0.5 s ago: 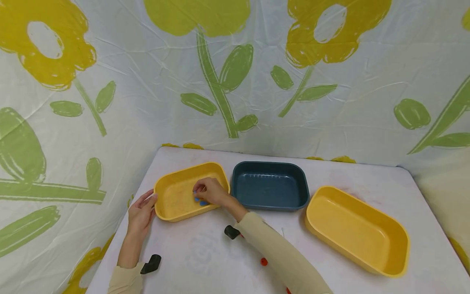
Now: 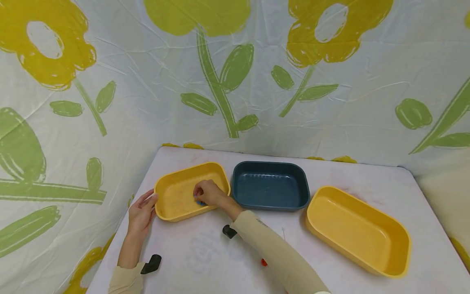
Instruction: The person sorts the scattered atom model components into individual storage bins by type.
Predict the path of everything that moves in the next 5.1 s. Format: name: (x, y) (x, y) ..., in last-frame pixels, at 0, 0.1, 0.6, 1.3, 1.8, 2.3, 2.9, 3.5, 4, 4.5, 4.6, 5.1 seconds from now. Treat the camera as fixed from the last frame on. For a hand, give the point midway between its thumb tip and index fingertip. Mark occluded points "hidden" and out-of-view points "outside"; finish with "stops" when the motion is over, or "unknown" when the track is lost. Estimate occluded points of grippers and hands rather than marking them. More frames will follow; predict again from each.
right hand: (202, 197) (203, 198) (204, 195) (209, 191) (215, 191) (220, 191) (231, 196) (241, 203) (251, 211) (260, 220) (262, 221) (271, 235)

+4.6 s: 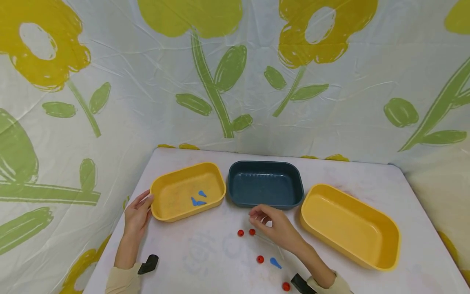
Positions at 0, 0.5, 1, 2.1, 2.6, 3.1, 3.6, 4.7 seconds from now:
blue teardrop model piece: (275, 262) (275, 262) (275, 262) (273, 261) (269, 259) (266, 249) (259, 237) (243, 209)
right hand: (257, 219) (267, 232) (271, 243) (279, 264) (276, 260) (273, 250) (268, 238) (253, 211)

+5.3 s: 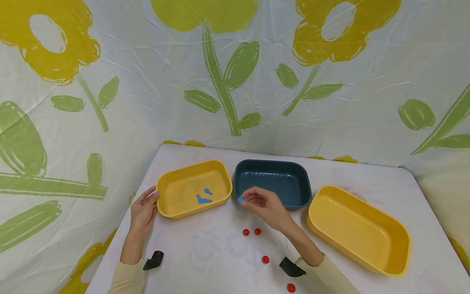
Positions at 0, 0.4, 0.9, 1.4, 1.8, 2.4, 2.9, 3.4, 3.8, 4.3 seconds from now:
blue teardrop model piece: (241, 200) (233, 194) (225, 187) (216, 183) (209, 182) (200, 185) (193, 190) (189, 195) (189, 200) (190, 204)
right hand: (250, 202) (242, 195) (233, 189) (224, 185) (218, 183) (207, 185) (200, 190) (197, 195) (197, 200) (197, 202)

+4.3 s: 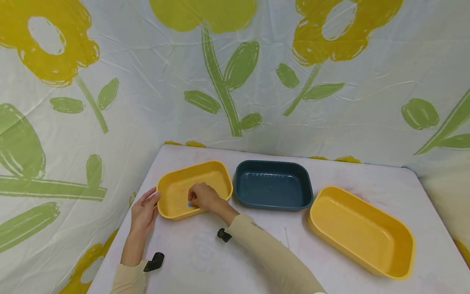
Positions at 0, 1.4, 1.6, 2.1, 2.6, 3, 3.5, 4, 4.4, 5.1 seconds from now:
left hand: (166, 190) (165, 190) (166, 191) (165, 191) (165, 190) (165, 189) (163, 186) (176, 186) (193, 188) (219, 195)
right hand: (197, 203) (210, 196) (213, 195) (219, 195) (230, 197) (236, 200) (246, 203) (260, 206) (266, 211) (272, 220)

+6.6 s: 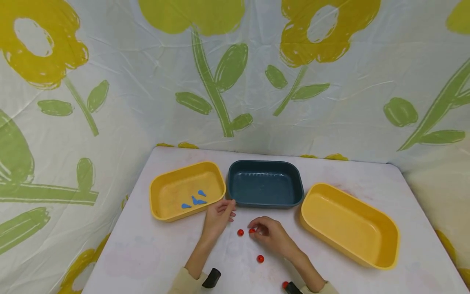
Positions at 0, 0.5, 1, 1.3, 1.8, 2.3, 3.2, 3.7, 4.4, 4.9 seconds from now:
red atom ball: (252, 231) (252, 231) (254, 228) (256, 224) (261, 213) (263, 197) (260, 189) stops
right hand: (257, 232) (257, 233) (260, 231) (262, 227) (267, 215) (270, 199) (267, 188) stops

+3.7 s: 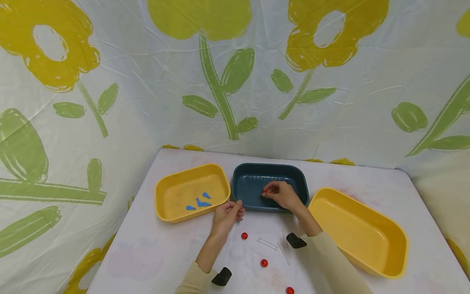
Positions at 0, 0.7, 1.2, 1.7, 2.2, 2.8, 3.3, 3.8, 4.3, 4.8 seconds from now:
right hand: (271, 193) (272, 194) (274, 192) (275, 195) (276, 202) (277, 218) (275, 231) (271, 245) (268, 259) (268, 262)

